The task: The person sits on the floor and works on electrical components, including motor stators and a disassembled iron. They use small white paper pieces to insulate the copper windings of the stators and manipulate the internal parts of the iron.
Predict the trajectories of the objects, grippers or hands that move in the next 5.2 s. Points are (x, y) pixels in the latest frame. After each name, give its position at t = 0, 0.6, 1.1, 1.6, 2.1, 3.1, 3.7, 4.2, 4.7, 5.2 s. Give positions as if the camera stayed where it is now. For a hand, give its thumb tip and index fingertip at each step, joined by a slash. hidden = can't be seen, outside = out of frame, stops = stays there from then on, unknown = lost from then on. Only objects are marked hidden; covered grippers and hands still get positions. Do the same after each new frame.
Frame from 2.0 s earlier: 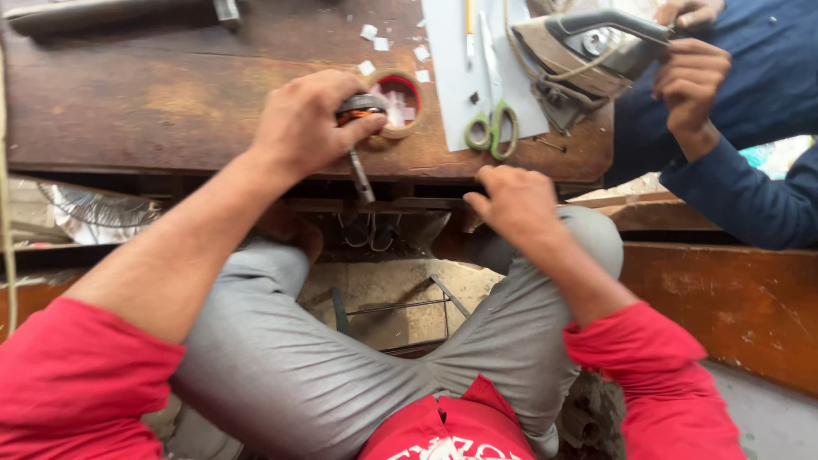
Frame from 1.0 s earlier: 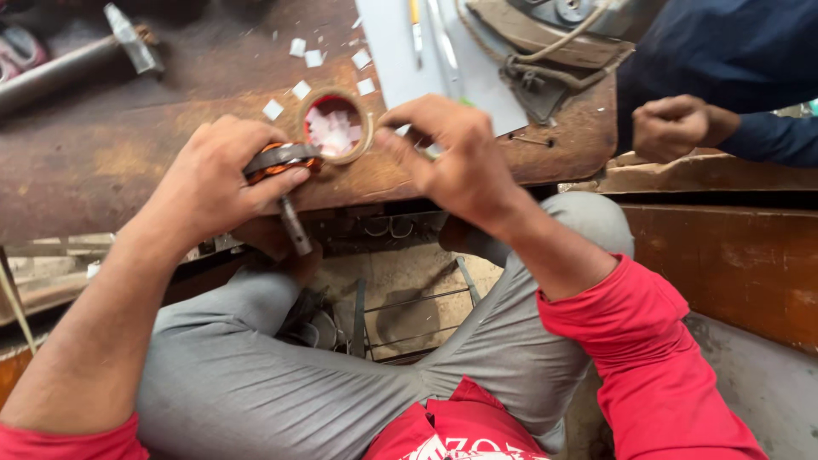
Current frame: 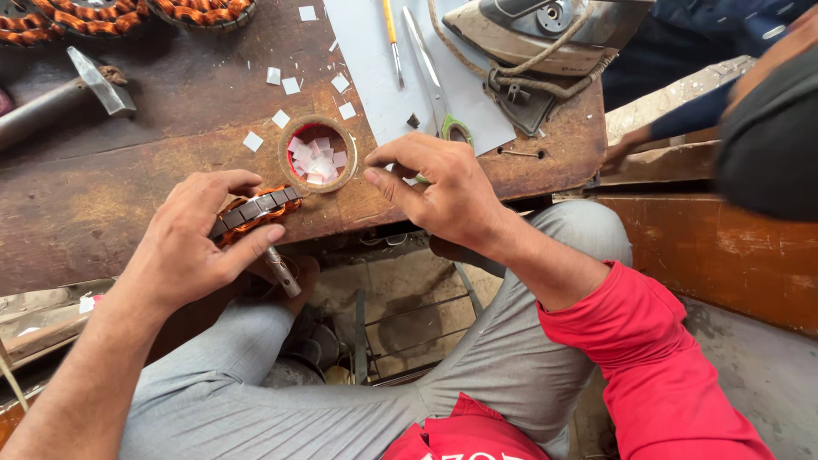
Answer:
copper-wound motor stator with shaft: (253, 213) (256, 207) (252, 205) (254, 204) (255, 206) (255, 210) (249, 210) (254, 217) (237, 217) (252, 213)
left hand: (271, 233)/(254, 179) (268, 216)/(257, 186) (271, 209)/(254, 180) (268, 213)/(245, 163) (272, 213)/(255, 187) (271, 212)/(253, 188) (268, 213)/(244, 189) (269, 219)/(251, 193) (265, 222)/(259, 205) (269, 219)/(250, 192)
right hand: (371, 176)/(371, 160) (376, 178)/(377, 153) (378, 182)/(378, 158) (376, 184)/(377, 162) (372, 188)/(373, 164) (498, 393)/(481, 386) (540, 391)/(538, 377) (366, 305)/(392, 301) (353, 296)/(371, 297) (348, 268)/(363, 267)

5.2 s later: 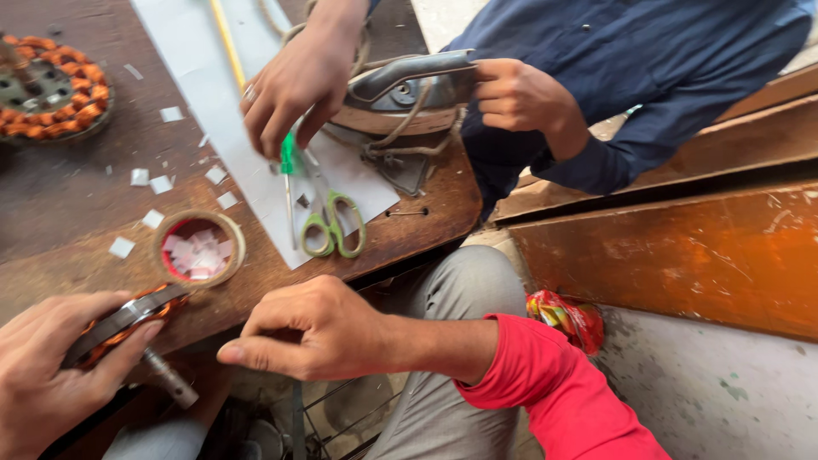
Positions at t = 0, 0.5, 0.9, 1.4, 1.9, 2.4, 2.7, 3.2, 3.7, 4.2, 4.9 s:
copper-wound motor stator with shaft: (128, 323) (119, 330) (123, 327) (114, 327) (114, 321) (114, 321) (115, 320) (116, 318) (116, 326) (106, 345) (74, 329)
old clothes iron with cord: (399, 100) (399, 100) (399, 100) (399, 100) (399, 100) (399, 100) (399, 100) (399, 100) (399, 100) (379, 90) (301, 115)
left hand: (150, 324)/(122, 302) (144, 338)/(114, 305) (146, 328)/(120, 299) (140, 325)/(113, 298) (135, 326)/(110, 292) (134, 328)/(108, 291) (137, 328)/(111, 292) (135, 326)/(106, 292) (150, 337)/(118, 293) (150, 348)/(103, 298) (51, 284)/(62, 286)
right hand: (232, 365)/(255, 357) (267, 239)/(299, 204) (286, 231)/(342, 242) (271, 307)/(299, 274) (271, 309)/(302, 274) (271, 310)/(301, 274) (271, 311)/(300, 276) (263, 310)/(292, 272) (381, 94)/(363, 39) (404, 70)/(407, 51) (294, 76)/(279, 34)

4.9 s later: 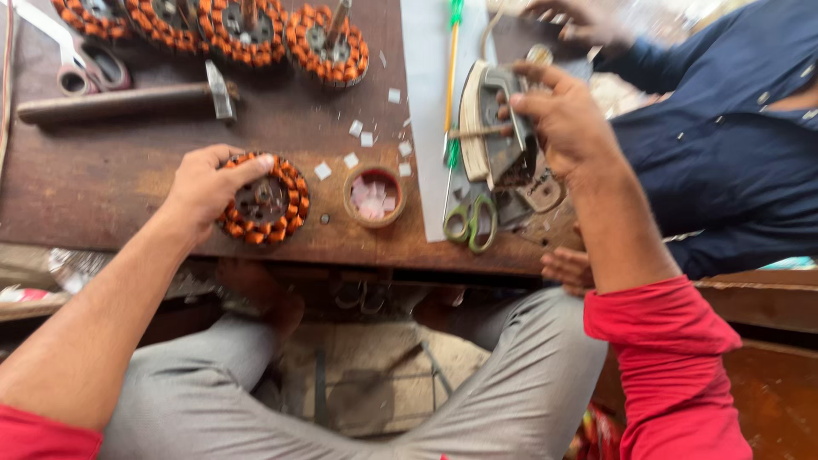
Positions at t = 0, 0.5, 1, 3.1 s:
old clothes iron with cord: (496, 124) (465, 137) (455, 142) (462, 182)
left hand: (267, 160)/(264, 166) (261, 155)/(249, 152) (236, 132)/(230, 133) (406, 146)/(467, 154)
right hand: (511, 96)/(509, 67) (488, 120)/(484, 83) (481, 129)/(479, 88) (515, 146)/(513, 141)

